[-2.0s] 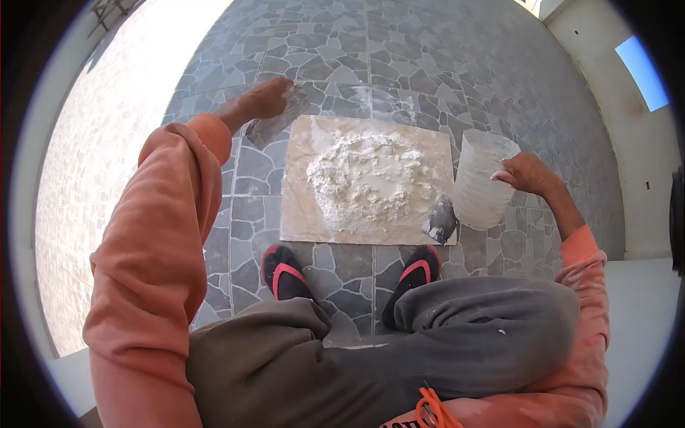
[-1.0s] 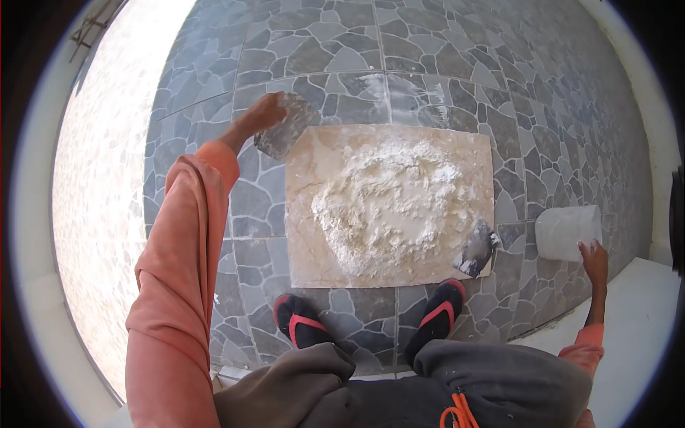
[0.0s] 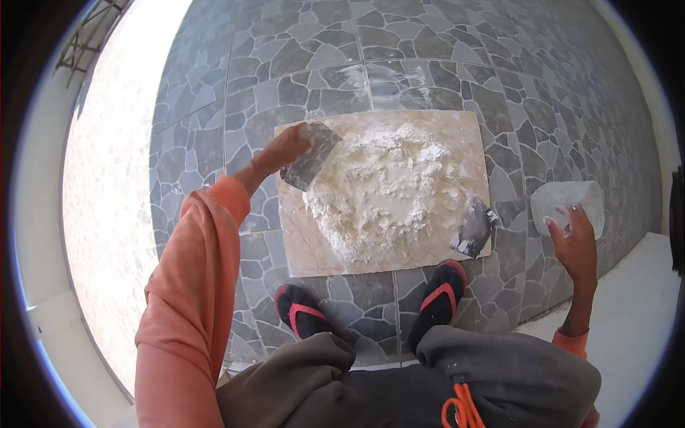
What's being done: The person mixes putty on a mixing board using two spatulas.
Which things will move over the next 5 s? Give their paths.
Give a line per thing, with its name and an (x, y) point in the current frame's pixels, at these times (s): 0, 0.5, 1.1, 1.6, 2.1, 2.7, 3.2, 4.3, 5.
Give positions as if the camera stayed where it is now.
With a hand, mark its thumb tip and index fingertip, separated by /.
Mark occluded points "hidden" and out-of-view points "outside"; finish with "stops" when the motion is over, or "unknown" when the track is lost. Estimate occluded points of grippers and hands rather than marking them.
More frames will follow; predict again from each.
dull gray metal spatula: (311, 155) (333, 170) (352, 212) (343, 205) (369, 169) (362, 187) (350, 212) (348, 210) (327, 222)
shiny putty-stained spatula: (474, 227) (474, 226) (471, 222) (469, 227) (435, 203) (380, 211) (395, 177) (459, 99) (434, 126)
left hand: (314, 141)/(315, 137) (331, 165)/(332, 150) (351, 200)/(343, 187) (341, 187)/(329, 178) (357, 137)/(347, 152) (355, 167)/(348, 184) (347, 184)/(332, 193) (329, 225)/(331, 209) (314, 226)/(308, 214)
right hand: (554, 221)/(562, 209) (485, 241)/(494, 242) (478, 233)/(496, 235) (481, 227)/(489, 229) (453, 242)/(463, 233) (404, 264)/(403, 250) (419, 206)/(419, 202) (452, 93)/(448, 88) (427, 119)/(421, 115)

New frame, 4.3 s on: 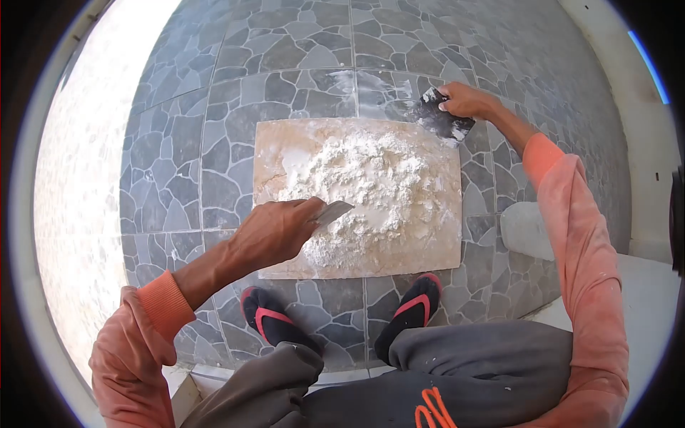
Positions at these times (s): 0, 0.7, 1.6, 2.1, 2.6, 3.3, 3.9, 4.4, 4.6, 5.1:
dull gray metal spatula: (332, 213) (311, 224) (250, 229) (269, 228) (332, 224) (347, 213) (413, 198) (351, 178) (351, 181) (404, 194)
shiny putty-stained spatula: (443, 116) (415, 139) (291, 158) (446, 149) (455, 234) (430, 247) (420, 209) (452, 244) (430, 237) (410, 222)
left hand: (312, 227)/(314, 210) (298, 226)/(292, 214) (238, 221)/(229, 219) (259, 220)/(249, 216) (327, 212)/(312, 206) (346, 199)/(331, 186) (407, 204)/(402, 181) (349, 159)/(337, 140) (349, 162)/(336, 141) (399, 201)/(388, 182)
right hand: (440, 109)/(436, 104) (412, 132)/(405, 127) (307, 142)/(296, 144) (455, 138)/(455, 137) (466, 230)/(467, 223) (436, 246)/(436, 235) (422, 211)/(416, 207) (464, 244)/(462, 237) (439, 234)/(437, 224) (413, 218)/(411, 211)

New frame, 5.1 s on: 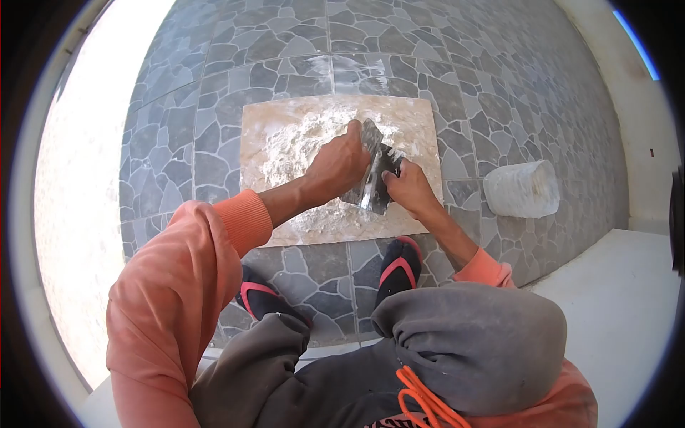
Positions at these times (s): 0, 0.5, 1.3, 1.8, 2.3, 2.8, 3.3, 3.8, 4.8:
dull gray metal spatula: (368, 144) (340, 137) (373, 158) (350, 126) (358, 143) (373, 165) (333, 152) (347, 150) (357, 134)
shiny putty-stained spatula: (382, 178) (411, 211) (373, 192) (413, 203) (382, 206) (376, 183) (440, 176) (404, 173) (414, 210)
left hand: (364, 151)/(353, 135) (334, 133)/(329, 116) (364, 168)/(362, 150) (341, 138)/(339, 120) (351, 148)/(348, 127) (364, 177)/(362, 164) (330, 143)/(324, 127) (347, 137)/(336, 118) (352, 142)/(342, 124)
right hand: (384, 173)/(383, 168) (421, 207)/(418, 203) (379, 190)/(378, 185) (424, 199)/(422, 193) (386, 204)/(386, 197) (373, 182)/(370, 179) (447, 170)/(445, 165) (412, 168)/(408, 160) (423, 207)/(418, 200)

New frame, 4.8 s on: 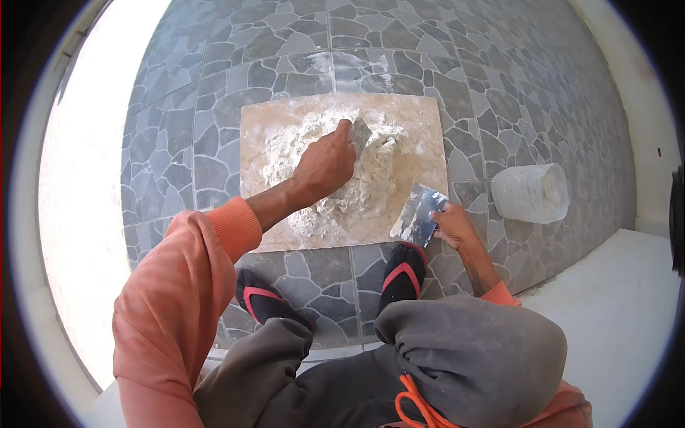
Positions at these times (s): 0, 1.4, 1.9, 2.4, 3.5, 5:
dull gray metal spatula: (359, 139) (346, 141) (340, 149) (360, 146) (351, 132) (368, 145)
shiny putty-stained spatula: (418, 214) (429, 195) (377, 206) (374, 171) (391, 153) (379, 164)
left hand: (353, 147)/(342, 128) (339, 151)/(333, 135) (338, 147)/(330, 126) (350, 151)/(348, 135) (350, 135)/(339, 119) (360, 157)/(356, 140)
right hand: (428, 211)/(423, 203) (438, 193)/(437, 185) (384, 199)/(383, 195) (376, 167)/(371, 159) (397, 143)/(386, 139) (379, 157)/(371, 154)

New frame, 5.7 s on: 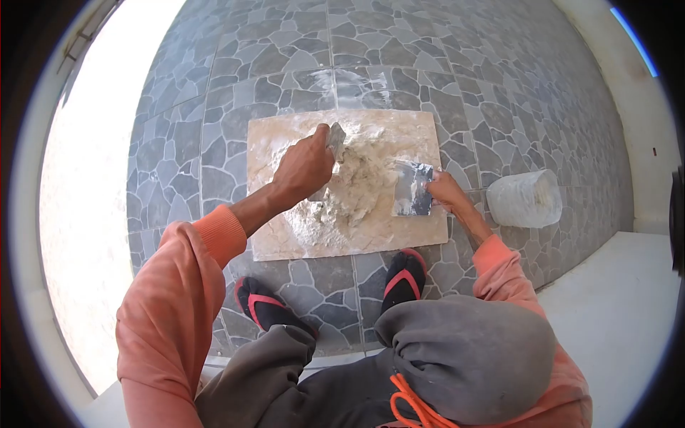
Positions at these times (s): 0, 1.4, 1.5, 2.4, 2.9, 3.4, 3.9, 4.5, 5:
dull gray metal spatula: (334, 147) (327, 150) (323, 153) (333, 152) (326, 154) (333, 166) (334, 163) (320, 153) (350, 152)
shiny putty-stained spatula: (413, 189) (393, 217) (377, 214) (380, 214) (337, 240) (330, 206) (367, 202) (366, 202) (355, 182)
left hand: (327, 152)/(322, 133) (322, 159)/(316, 141) (319, 155)/(312, 137) (323, 165)/(321, 147) (316, 161)/(316, 143) (320, 174)/(324, 154) (323, 175)/(328, 156) (318, 151)/(311, 132) (346, 162)/(339, 144)
right hand: (424, 184)/(420, 178) (404, 215)/(401, 207) (387, 212)/(384, 205) (394, 214)/(390, 203) (346, 242)/(346, 237) (344, 200)/(338, 195) (385, 201)/(381, 191) (375, 197)/(370, 191) (357, 173)/(351, 171)

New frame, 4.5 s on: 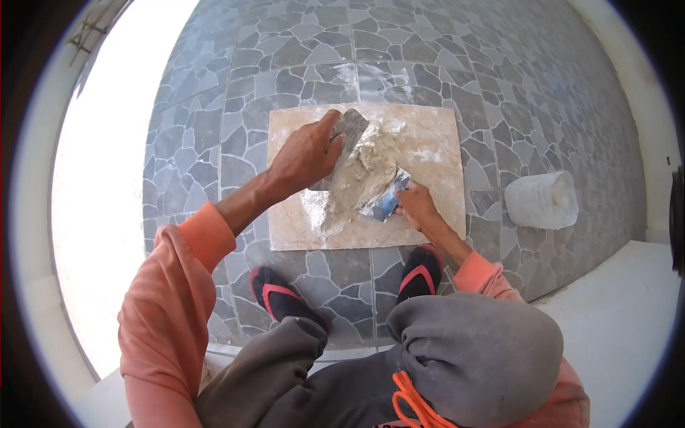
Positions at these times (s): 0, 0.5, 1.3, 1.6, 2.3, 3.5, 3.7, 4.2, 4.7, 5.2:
dull gray metal spatula: (345, 142) (374, 143) (337, 140) (342, 142) (375, 148) (297, 118) (307, 148) (258, 154) (251, 184) (233, 196)
shiny putty-stained spatula: (386, 196) (377, 174) (447, 161) (404, 168) (386, 171) (373, 115) (362, 145) (357, 137) (310, 103) (289, 133)
left hand: (343, 140)/(336, 122) (370, 152)/(364, 134) (336, 134)/(327, 122) (342, 132)/(332, 122) (370, 151)/(362, 134) (285, 100)/(277, 104) (293, 132)/(288, 137) (233, 142)/(239, 142) (226, 180)/(229, 175) (209, 198)/(214, 192)
right hand: (395, 191)/(390, 185) (380, 165)/(373, 163) (462, 156)/(454, 152) (413, 161)/(408, 154) (384, 161)/(378, 154) (397, 126)/(383, 120) (393, 150)/(380, 142) (390, 144)/(377, 140) (304, 90)/(294, 96) (280, 128)/(277, 135)

